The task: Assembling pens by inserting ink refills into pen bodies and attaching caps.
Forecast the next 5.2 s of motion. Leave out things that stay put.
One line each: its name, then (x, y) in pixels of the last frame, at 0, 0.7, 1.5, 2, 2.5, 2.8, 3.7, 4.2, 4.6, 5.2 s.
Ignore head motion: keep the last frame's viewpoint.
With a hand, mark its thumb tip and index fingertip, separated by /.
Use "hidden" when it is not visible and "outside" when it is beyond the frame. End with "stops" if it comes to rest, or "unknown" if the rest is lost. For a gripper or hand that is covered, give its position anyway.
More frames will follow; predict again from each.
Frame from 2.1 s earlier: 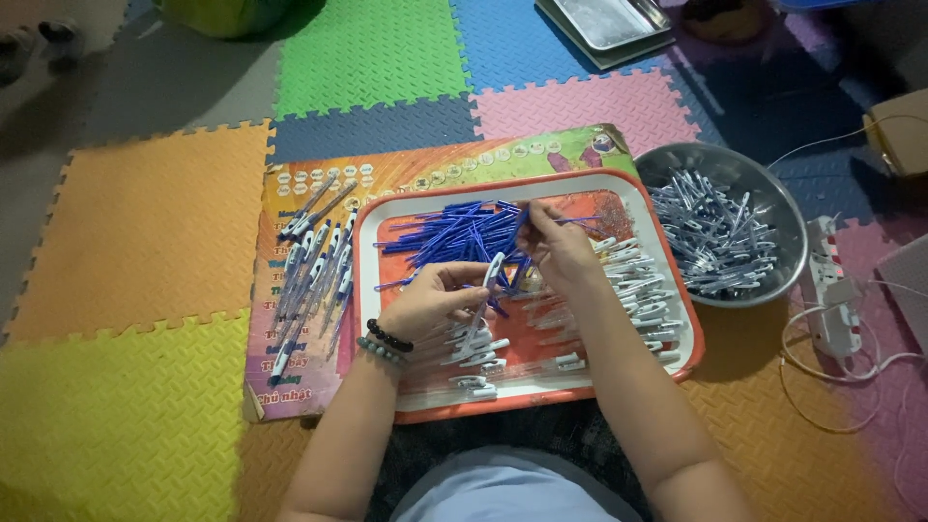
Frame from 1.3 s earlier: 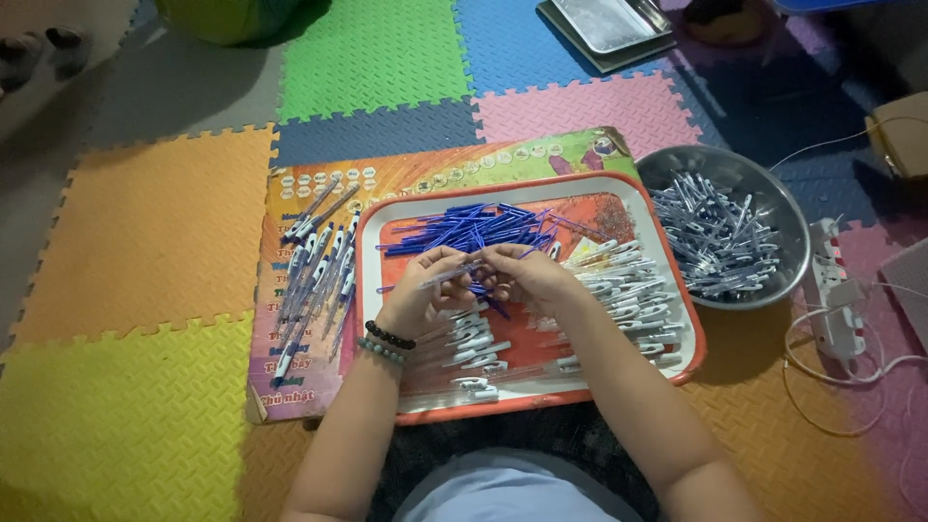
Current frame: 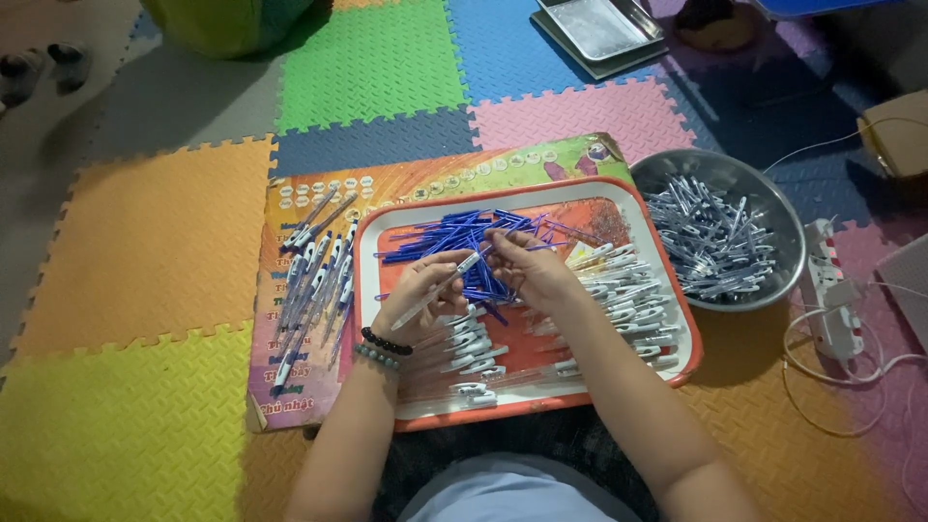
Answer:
thin blue ink refill: (534, 248) (635, 194) (567, 231) (544, 228) (518, 225) (541, 200) (553, 221) (527, 232) (515, 239) (513, 242)
clear pen with white clip: (438, 289) (453, 301) (428, 320) hidden hidden hidden hidden hidden hidden hidden
clear pen with white clip: hidden hidden hidden hidden hidden hidden (316, 235) (458, 264) (470, 272) (470, 271)
left hand: (450, 266)/(464, 252) (473, 295)/(475, 287) (426, 304)/(430, 296) (286, 289)/(285, 282) (308, 292)/(307, 284) (343, 295)/(342, 291) (331, 220)/(319, 217) (465, 259)/(456, 232) (472, 266)/(470, 241) (473, 267)/(468, 238)
right hand: (495, 232)/(490, 232) (621, 196)/(614, 201) (564, 224)/(565, 217) (568, 237)/(576, 219) (523, 236)/(506, 217) (520, 220)/(528, 216) (514, 230)/(514, 227) (490, 244)/(495, 234) (479, 249)/(483, 243) (472, 257)/(480, 249)

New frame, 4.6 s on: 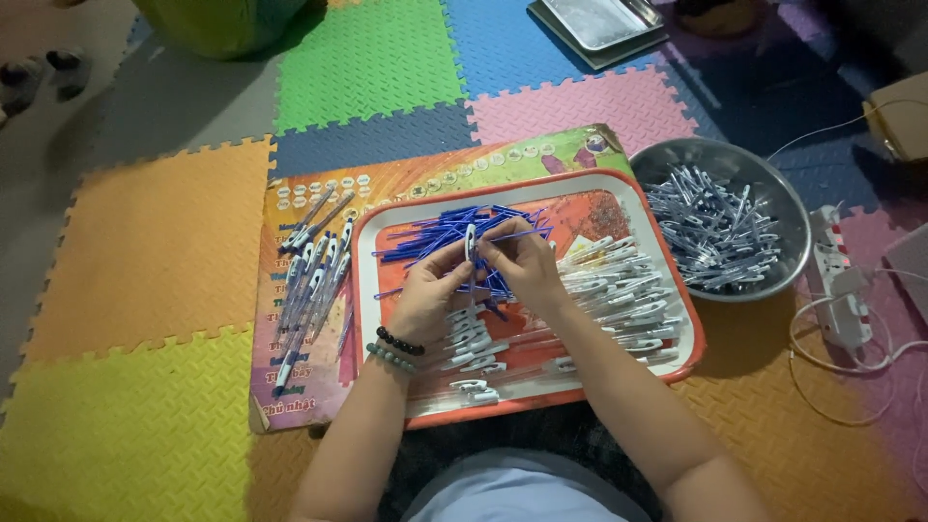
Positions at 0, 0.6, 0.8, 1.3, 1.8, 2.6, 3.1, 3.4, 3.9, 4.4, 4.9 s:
thin blue ink refill: (516, 235) (515, 238) (514, 239) (511, 242) (536, 229) (571, 215) (550, 225) (525, 246) (563, 233) (590, 222) (642, 197)
clear pen with white clip: (471, 270) (471, 269) (471, 269) (471, 270) (474, 270) (486, 289) (473, 295) (465, 279) (454, 292) (467, 296) (460, 303)
left hand: (473, 263)/(471, 238) (474, 265)/(469, 235) (474, 264)/(468, 236) (472, 265)/(466, 237) (475, 266)/(472, 238) (488, 289)/(494, 256) (476, 276)/(480, 247) (468, 264)/(478, 253) (465, 269)/(481, 249) (472, 277)/(480, 255) (476, 303)/(485, 286)
right hand: (480, 246)/(484, 240) (473, 254)/(481, 246) (478, 250)/(484, 244) (476, 254)/(484, 248) (500, 243)/(497, 232) (532, 201)/(528, 209) (496, 231)/(502, 228) (490, 237)/(484, 254) (537, 206)/(522, 221) (547, 205)/(545, 213) (622, 198)/(618, 203)

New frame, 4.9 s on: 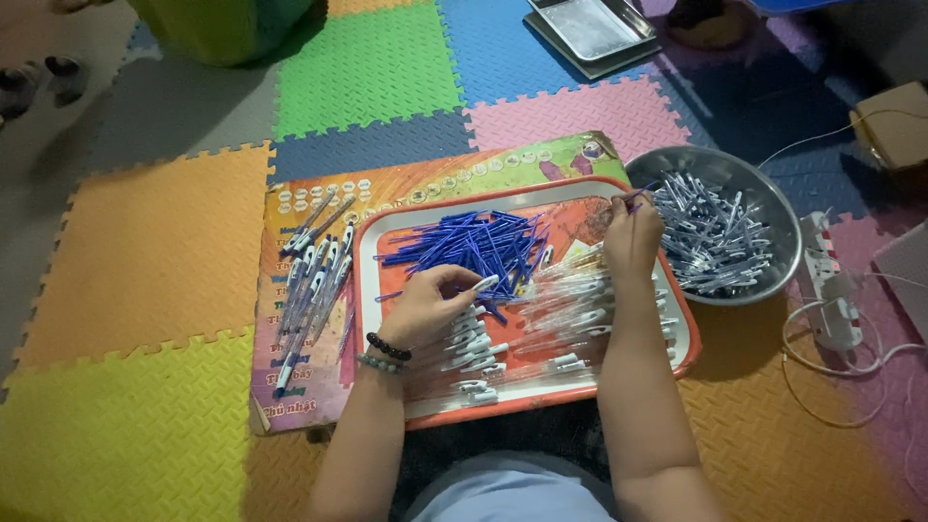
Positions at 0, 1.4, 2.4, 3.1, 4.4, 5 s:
thin blue ink refill: (635, 197) (528, 197) (529, 215) (510, 247) (513, 258) (535, 238)
clear pen with white clip: hidden hidden (458, 266) (464, 272) (468, 273) (482, 286)
left hand: (473, 302)/(482, 285) (350, 322)/(343, 315) (465, 262)/(459, 240) (476, 272)/(463, 238) (479, 272)/(460, 238) (493, 296)/(486, 258)
right hand: (616, 198)/(612, 204) (515, 231)/(516, 232) (499, 236)/(501, 228) (473, 257)/(480, 249) (472, 259)/(480, 256) (495, 230)/(497, 238)

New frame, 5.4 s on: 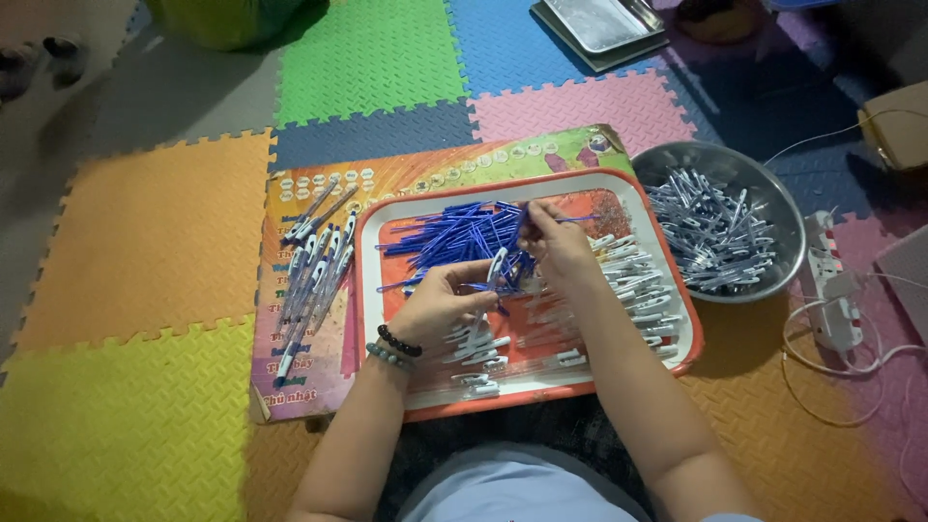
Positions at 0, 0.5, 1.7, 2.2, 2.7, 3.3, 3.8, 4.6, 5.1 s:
thin blue ink refill: (568, 219) (553, 235) (579, 233) (564, 235) (523, 257) (533, 248) (605, 213) (589, 226) (592, 226)
clear pen with white clip: (486, 291) (476, 294) (437, 290) (432, 284) (427, 277) (434, 255) (428, 265) (446, 263) (461, 298)
left hand: (493, 301)/(495, 263) (486, 287)/(485, 251) (444, 273)/(461, 266) (440, 268)/(455, 263) (441, 262)/(455, 259) (407, 244)/(436, 246) (420, 251)/(437, 250) (443, 271)/(441, 222) (458, 258)/(461, 265)
right hand: (532, 203)/(526, 208) (504, 233)/(506, 230) (552, 203)/(536, 219) (526, 212)/(523, 233) (479, 258)/(474, 259) (501, 234)/(484, 241) (615, 179)/(580, 179) (605, 193)/(564, 204) (598, 196)/(563, 206)

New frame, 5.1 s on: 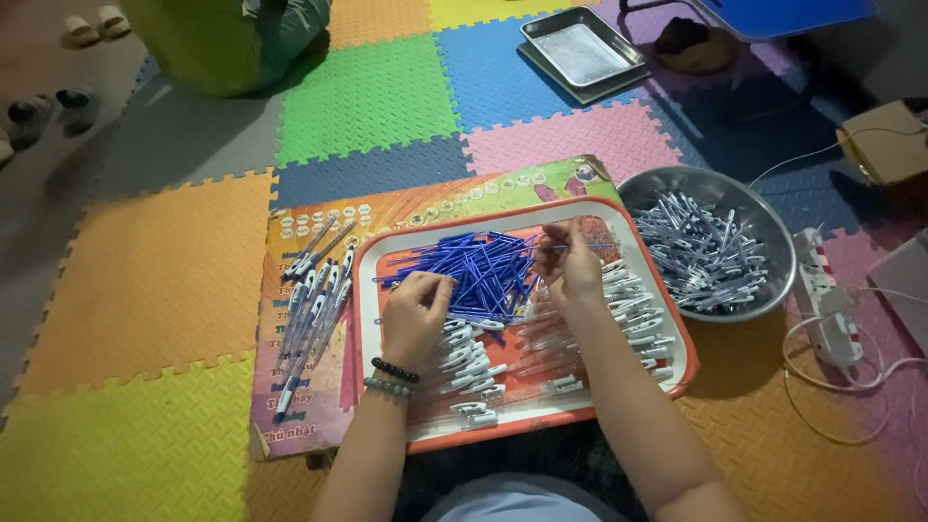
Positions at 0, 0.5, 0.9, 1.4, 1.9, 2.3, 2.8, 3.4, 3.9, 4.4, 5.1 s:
thin blue ink refill: (580, 245) (572, 247) (569, 246) (544, 224) (513, 244) (501, 255) (504, 258) (506, 263) (529, 249) (535, 248) (537, 250)
clear pen with white clip: hidden hidden hidden (387, 262) (473, 291) (471, 290) (471, 289) (471, 290) (477, 299) (485, 312) (483, 312)
left hand: (450, 280)/(454, 287) (347, 287)/(334, 263) (350, 296)/(348, 294) (400, 255)/(388, 242) (466, 284)/(467, 262) (467, 283)/(464, 260) (468, 285)/(464, 258) (471, 284)/(462, 258) (474, 291)/(471, 265) (486, 307)/(489, 280) (483, 306)/(488, 281)
right hand: (584, 216)/(551, 227) (579, 215)/(545, 229) (578, 214)/(544, 228) (519, 242)/(522, 227) (490, 256)/(489, 254) (481, 270)/(484, 262) (473, 276)/(478, 269) (475, 273)/(482, 269) (500, 263)/(494, 248) (494, 250)/(497, 262) (501, 248)/(494, 255)

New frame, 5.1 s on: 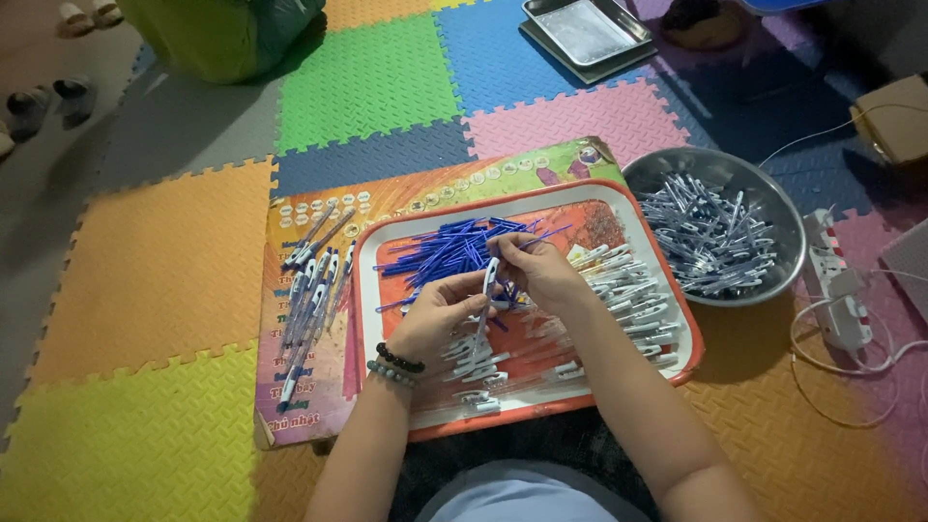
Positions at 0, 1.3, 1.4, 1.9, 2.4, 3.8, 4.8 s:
thin blue ink refill: (538, 239) (517, 260) (517, 260) (555, 241) (555, 240) (608, 206) (530, 234)
clear pen with white clip: (483, 303) (447, 281) (445, 284) (444, 307) (454, 316) (439, 317) hidden
left hand: (483, 297)/(488, 272) (451, 268)/(465, 266) (450, 267)/(463, 265) (450, 281)/(461, 263) (460, 290)/(475, 264) (450, 323)/(455, 314) (447, 414)/(444, 319)
right hand: (501, 238)/(494, 245) (487, 258)/(481, 266) (484, 267)/(481, 265) (515, 233)/(514, 226) (511, 231)/(511, 229) (578, 197)/(576, 207) (501, 246)/(506, 245)

